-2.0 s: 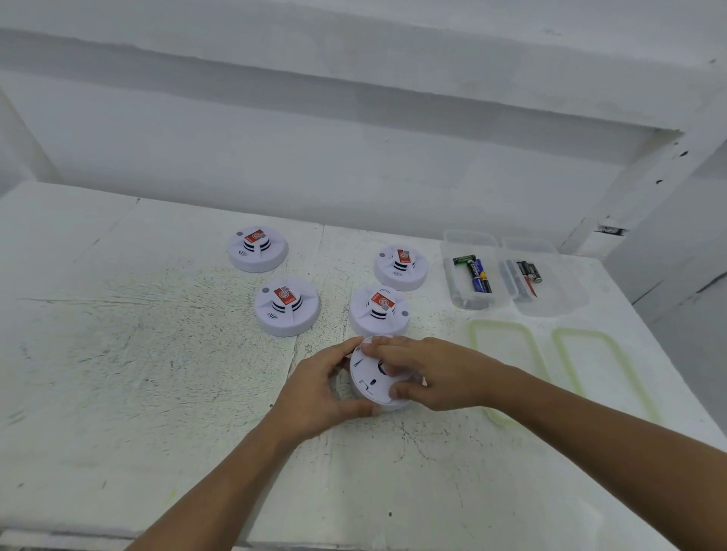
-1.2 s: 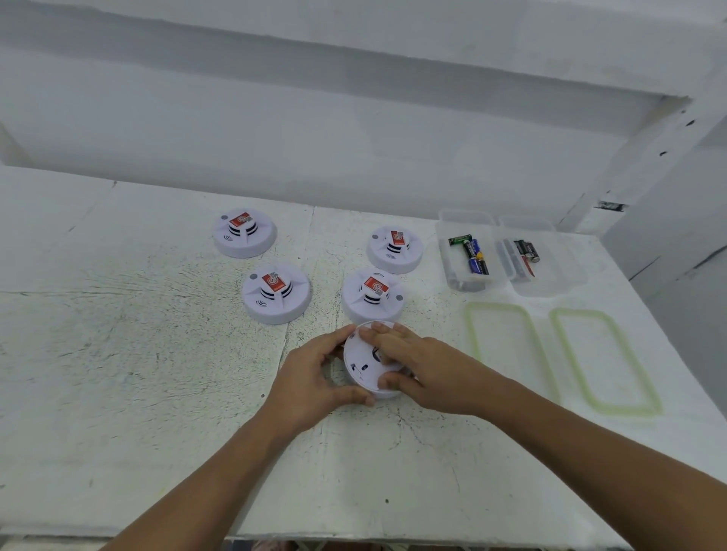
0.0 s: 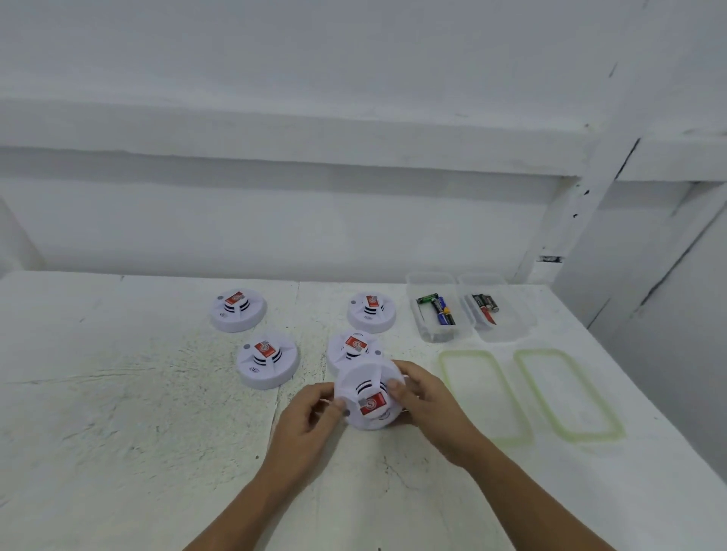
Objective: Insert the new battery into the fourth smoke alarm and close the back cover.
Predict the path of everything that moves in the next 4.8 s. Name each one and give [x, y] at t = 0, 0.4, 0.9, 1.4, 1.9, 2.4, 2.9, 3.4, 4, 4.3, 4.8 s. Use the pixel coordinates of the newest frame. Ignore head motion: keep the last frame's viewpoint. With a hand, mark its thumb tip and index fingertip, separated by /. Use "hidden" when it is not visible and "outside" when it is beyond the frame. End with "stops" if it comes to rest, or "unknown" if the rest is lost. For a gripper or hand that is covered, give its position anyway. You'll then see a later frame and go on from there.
right hand: [386, 377]/[375, 366] [390, 382]/[373, 380] [393, 390]/[379, 386] [394, 391]/[380, 386] [393, 391]/[380, 387] stops

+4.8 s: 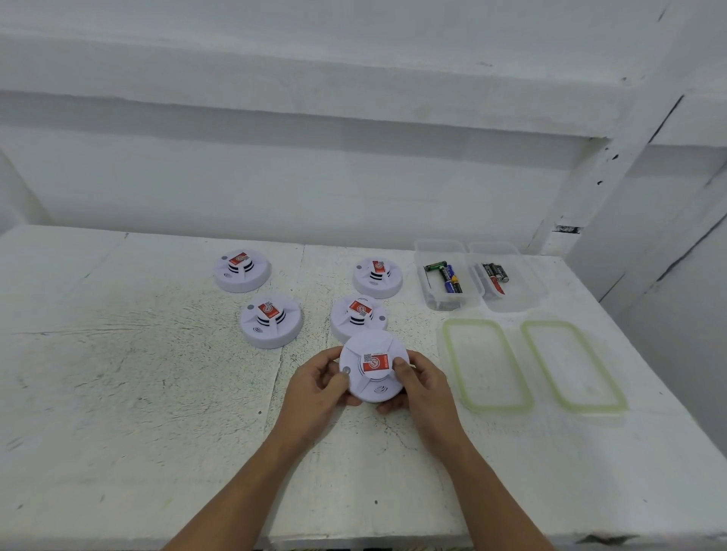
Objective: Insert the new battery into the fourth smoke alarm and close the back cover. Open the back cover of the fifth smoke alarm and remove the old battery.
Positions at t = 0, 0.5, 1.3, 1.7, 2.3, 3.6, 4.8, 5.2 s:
white round smoke alarm: [375, 366] [374, 366] [331, 277] [312, 259] [311, 271] stops
white round smoke alarm: [377, 276] [377, 276] [377, 276] [377, 276] [377, 276] [374, 244] [374, 397] [368, 397]
left hand: [345, 375]/[357, 353] [348, 374]/[356, 351] [307, 258]/[305, 245] [302, 257]/[294, 239] [308, 277]/[296, 260] [358, 225]/[352, 234] [351, 423]/[360, 371] [374, 458]/[374, 362]
right hand: [396, 358]/[382, 358] [396, 359]/[383, 356] [346, 281]/[346, 267] [324, 258]/[326, 241] [328, 265]/[331, 268] [393, 230]/[390, 224] [387, 397]/[376, 383] [375, 413]/[374, 400]

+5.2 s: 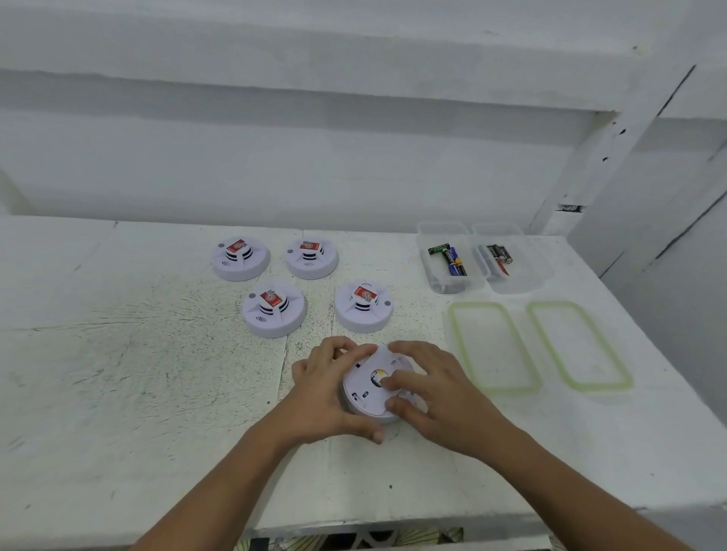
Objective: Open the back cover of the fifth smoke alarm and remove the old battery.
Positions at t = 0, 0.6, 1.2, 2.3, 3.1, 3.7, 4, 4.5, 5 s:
white round smoke alarm: [379, 384] [375, 383] [376, 384] [374, 378] [362, 374] [364, 371] [364, 375] [365, 370] [371, 362]
white oblong back cover plate: [381, 378] [376, 377] [378, 378] [413, 327] hidden hidden [419, 338] stops
black Eveready battery: hidden hidden hidden [364, 379] [364, 379] [365, 376] [361, 362] [399, 315] [434, 274]
left hand: [389, 446]/[384, 349] [387, 428]/[381, 357] [381, 431]/[379, 357] [381, 421]/[367, 339] [376, 414]/[361, 340] [379, 408]/[369, 344] [382, 408]/[368, 351] [385, 402]/[367, 349] [388, 402]/[365, 331]
right hand: [387, 400]/[385, 387] [382, 392]/[379, 383] [389, 391]/[380, 378] [408, 332]/[427, 343] [407, 368]/[415, 360] [362, 356]/[353, 359] [357, 360]/[351, 357] [350, 354]/[362, 355] [444, 266]/[440, 264]

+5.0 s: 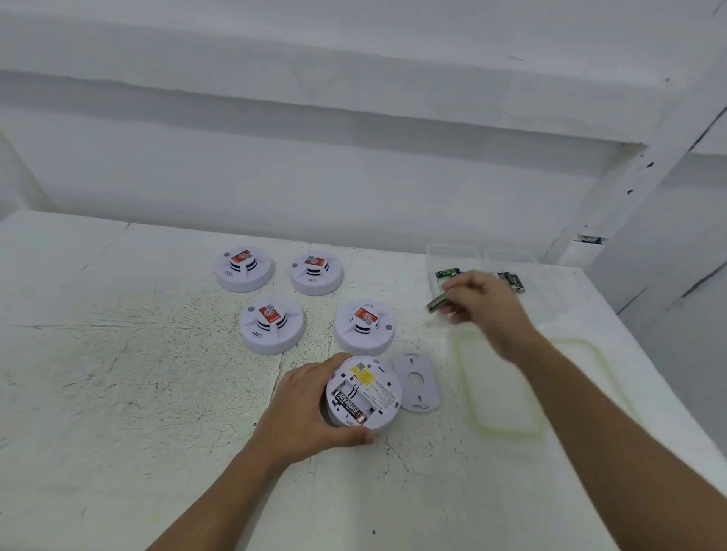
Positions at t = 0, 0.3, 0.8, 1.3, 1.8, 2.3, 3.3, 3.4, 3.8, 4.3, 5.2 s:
black Eveready battery: [438, 302] [521, 279] hidden hidden hidden hidden hidden hidden hidden hidden hidden
black Eveready battery: [350, 408] [350, 408] [350, 408] [350, 408] [350, 408] [350, 404] [349, 406] [349, 404] [367, 393] [470, 281] hidden
left hand: [379, 438]/[361, 358] [382, 441]/[367, 352] [383, 435]/[367, 352] [381, 436]/[361, 350] [375, 446]/[366, 356] [373, 449]/[365, 355] [373, 446]/[367, 361] [372, 448]/[370, 366] [373, 452]/[372, 364] [379, 445]/[376, 361] [387, 441]/[377, 351]
right hand: [450, 295]/[446, 293] [528, 277]/[531, 274] [535, 300]/[534, 288] [542, 280]/[534, 282] [411, 343]/[399, 343] [383, 398]/[359, 405] [362, 418]/[368, 417] [357, 410]/[364, 411] [380, 392]/[358, 391] [476, 297]/[477, 281] [538, 292]/[535, 292]

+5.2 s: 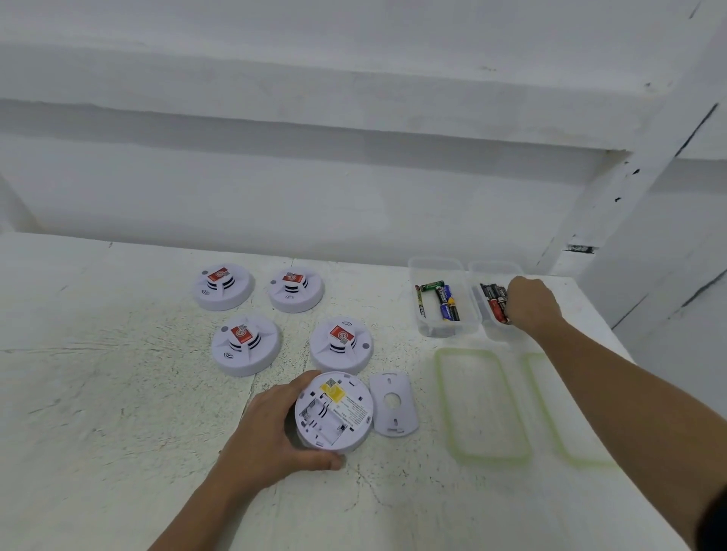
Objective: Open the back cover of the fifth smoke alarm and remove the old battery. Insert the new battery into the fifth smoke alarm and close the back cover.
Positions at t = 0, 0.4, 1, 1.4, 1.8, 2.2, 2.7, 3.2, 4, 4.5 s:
blue and yellow battery: [452, 309] [452, 309] [446, 298] [442, 290] [437, 281] [386, 336] [340, 375] [329, 423] [321, 435] [318, 432]
left hand: [351, 473]/[341, 375] [352, 472]/[340, 374] [350, 470]/[336, 374] [347, 470]/[335, 378] [344, 469]/[333, 378] [342, 470]/[334, 383] [339, 471]/[331, 381] [336, 470]/[327, 380] [331, 467]/[327, 376] [330, 467]/[325, 377]
right hand: [522, 306]/[518, 306] [521, 306]/[519, 307] [450, 293]/[442, 299] [440, 303]/[435, 301] [432, 279]/[432, 271] [386, 338]/[371, 334] [332, 393]/[333, 372] [323, 435]/[325, 420] [332, 444]/[321, 433] [332, 436]/[318, 425]

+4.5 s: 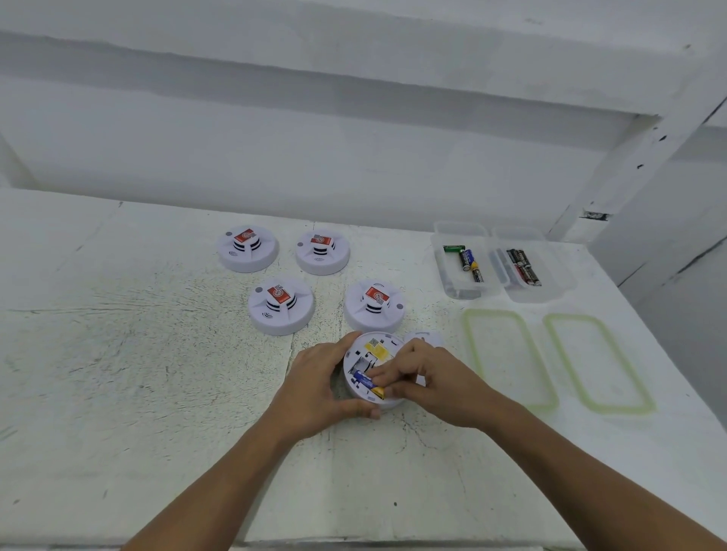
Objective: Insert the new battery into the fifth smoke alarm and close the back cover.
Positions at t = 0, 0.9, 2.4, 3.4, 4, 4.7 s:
black battery with metallic tip: hidden hidden hidden [467, 241] [378, 352] [371, 366]
right hand: [384, 387]/[370, 377] [382, 390]/[365, 381] [463, 275]/[468, 267] [461, 243]/[466, 226] [375, 354]/[370, 338] [369, 371]/[358, 358]

